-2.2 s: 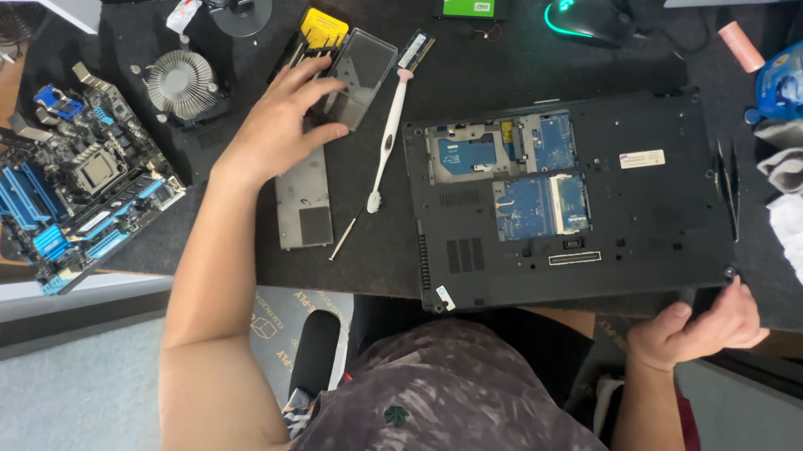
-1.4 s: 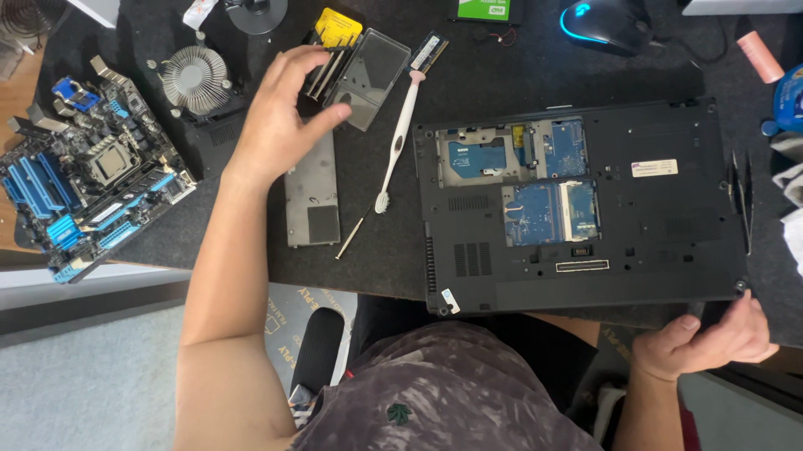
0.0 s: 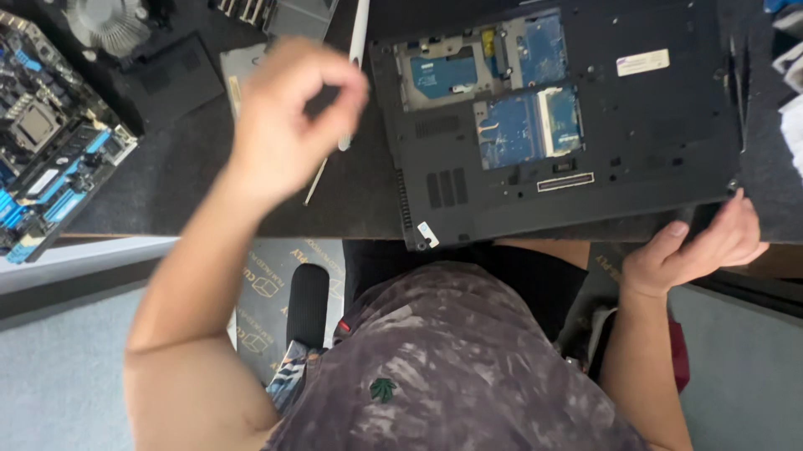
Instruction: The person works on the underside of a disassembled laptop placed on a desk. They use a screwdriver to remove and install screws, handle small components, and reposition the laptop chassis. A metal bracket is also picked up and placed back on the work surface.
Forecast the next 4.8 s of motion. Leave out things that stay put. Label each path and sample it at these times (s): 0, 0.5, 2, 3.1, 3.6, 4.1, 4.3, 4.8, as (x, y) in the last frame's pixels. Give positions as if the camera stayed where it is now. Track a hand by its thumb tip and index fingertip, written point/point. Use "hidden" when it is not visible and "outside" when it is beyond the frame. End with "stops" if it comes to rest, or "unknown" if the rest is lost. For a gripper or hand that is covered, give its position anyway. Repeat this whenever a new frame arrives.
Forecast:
left hand: (357, 81)/(356, 95) (417, 239)/(420, 235) (412, 235)/(415, 235) (428, 236)/(428, 238) (428, 235)/(428, 235) (430, 233)/(427, 238) (427, 228)/(424, 232) (434, 246)/(432, 240)
right hand: (685, 225)/(738, 194) (688, 224)/(738, 194) (663, 220)/(740, 196) stops

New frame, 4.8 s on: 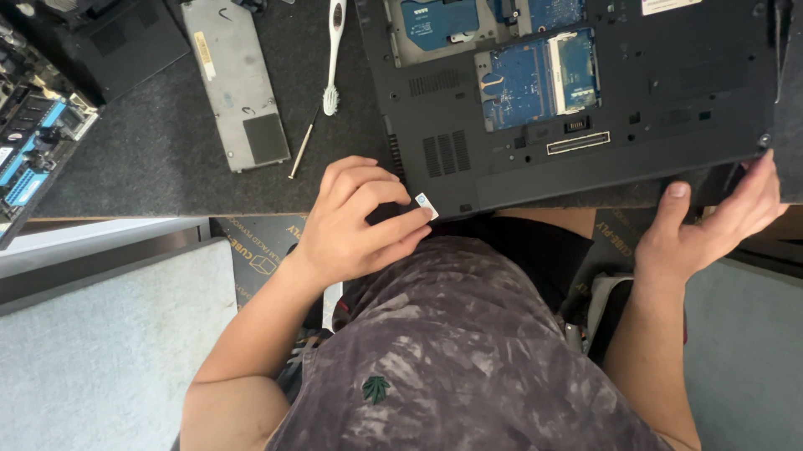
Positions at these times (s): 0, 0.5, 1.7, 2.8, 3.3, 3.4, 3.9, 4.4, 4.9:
small silver screwdriver: (302, 148) (302, 148) (302, 148) hidden hidden (239, 143) (457, 179) (450, 186) (450, 190)
right hand: (682, 184)/(766, 156) (683, 182)/(766, 157) (682, 183)/(764, 159) (284, 159)/(308, 151) (275, 162)/(274, 150) (284, 124)/(282, 131) (447, 185)/(447, 170) (438, 188)/(441, 175) (439, 189)/(439, 182)

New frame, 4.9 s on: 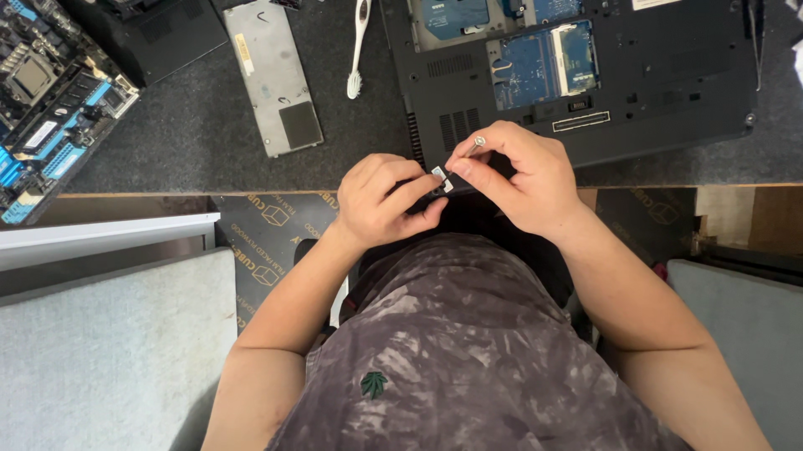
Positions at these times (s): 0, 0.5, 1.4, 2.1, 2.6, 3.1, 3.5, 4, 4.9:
small silver screwdriver: (468, 153) (469, 154) (468, 165) (456, 171) (445, 178) hidden hidden hidden hidden
left hand: (444, 195)/(439, 181) (443, 193)/(439, 183) (443, 191)/(441, 183) (444, 193)/(434, 179) (441, 190)/(431, 175) (434, 180)/(432, 180) (447, 186)/(430, 178) (454, 190)/(428, 176) (447, 184)/(422, 184)
right hand: (457, 157)/(457, 151) (457, 162)/(459, 156) (454, 170)/(453, 166) (444, 171)/(456, 174) (430, 163)/(462, 179) (428, 184)/(442, 173) (443, 156)/(471, 182) (448, 166)/(457, 178) (459, 159)/(472, 180)

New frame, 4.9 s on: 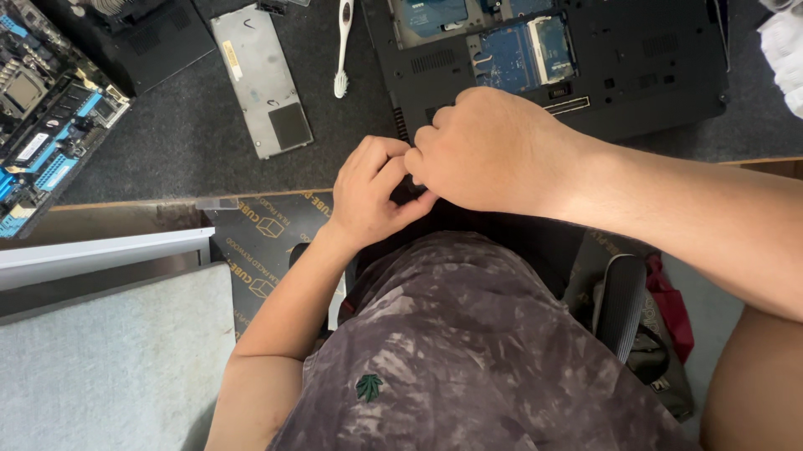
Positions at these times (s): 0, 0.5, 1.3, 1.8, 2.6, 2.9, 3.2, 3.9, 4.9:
left hand: (435, 176)/(410, 177) (427, 176)/(415, 169) (433, 177)/(415, 163) (424, 176)/(411, 177) (437, 178)/(417, 165) (440, 179)/(422, 163) (431, 179)/(416, 167) (440, 184)/(415, 171) (438, 187)/(420, 163)
right hand: (445, 151)/(458, 171) (441, 156)/(427, 170) (442, 158)/(429, 161) (421, 173)/(449, 171) (442, 160)/(429, 165) (458, 145)/(486, 177) (447, 159)/(427, 166) (441, 164)/(452, 161) (429, 202)/(456, 176)

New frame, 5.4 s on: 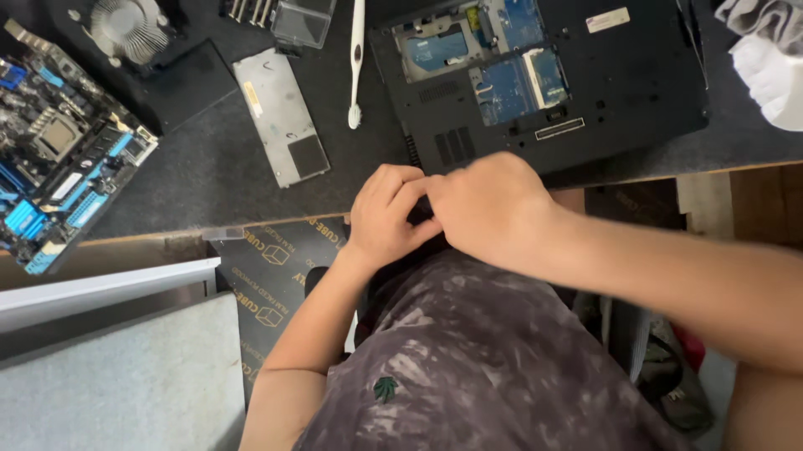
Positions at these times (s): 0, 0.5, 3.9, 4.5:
black laptop: (540, 83) (542, 80) (529, 75) (524, 89)
small silver screwdriver: hidden hidden (689, 137) (673, 160)
gray metal cover plate: (281, 118) (281, 118) (281, 118) (268, 108)
left hand: (450, 210)/(432, 189) (450, 209)/(435, 185) outside (312, 154)/(255, 132)
right hand: (439, 205)/(467, 220) (452, 194)/(466, 212) (684, 136)/(692, 139) (674, 156)/(667, 170)

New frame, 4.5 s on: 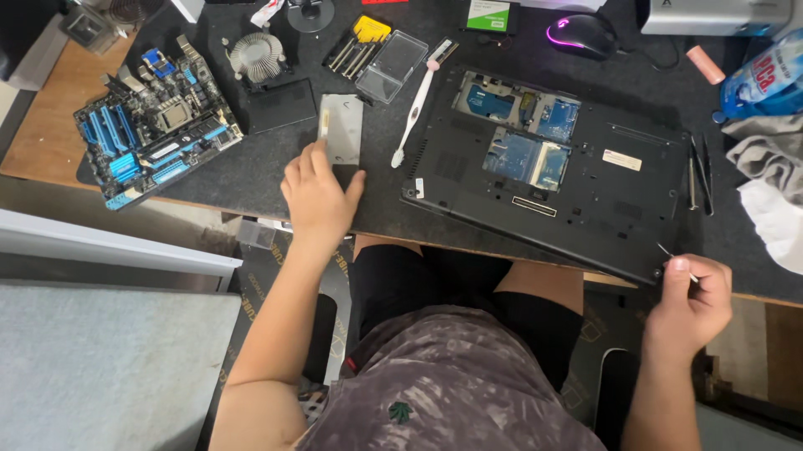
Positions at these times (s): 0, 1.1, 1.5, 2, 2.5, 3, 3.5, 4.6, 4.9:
gray metal cover plate: (340, 128) (323, 136) (345, 139) (381, 121) (381, 125) (381, 125) (378, 123) (367, 124) (400, 118)
left hand: (361, 174)/(323, 144) (344, 185)/(293, 139) (363, 185)/(317, 144) (393, 175)/(353, 131) (393, 179)/(355, 132) (394, 178)/(354, 130) (397, 179)/(350, 125) (333, 146)/(322, 137) (356, 144)/(346, 139)

